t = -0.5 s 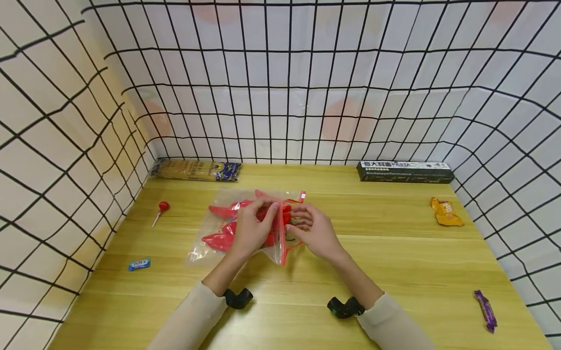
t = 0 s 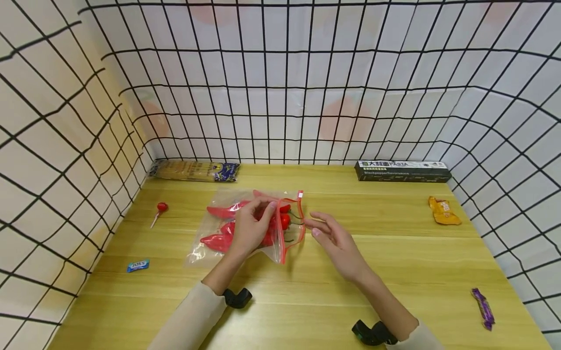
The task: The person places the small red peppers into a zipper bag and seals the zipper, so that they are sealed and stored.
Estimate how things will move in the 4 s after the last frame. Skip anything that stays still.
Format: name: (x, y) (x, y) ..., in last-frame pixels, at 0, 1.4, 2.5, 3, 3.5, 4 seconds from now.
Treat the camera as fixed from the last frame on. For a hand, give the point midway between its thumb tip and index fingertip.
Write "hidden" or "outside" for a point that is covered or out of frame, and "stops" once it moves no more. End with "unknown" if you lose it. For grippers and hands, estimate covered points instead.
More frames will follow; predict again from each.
clear zipper bag of red peppers: (247, 228) (254, 229) (309, 208) (299, 212) (298, 219) (289, 208)
left hand: (281, 203) (276, 195) (273, 158) (278, 166) (278, 170) (245, 167)
right hand: (315, 221) (311, 224) (311, 155) (293, 157) (284, 170) (339, 182)

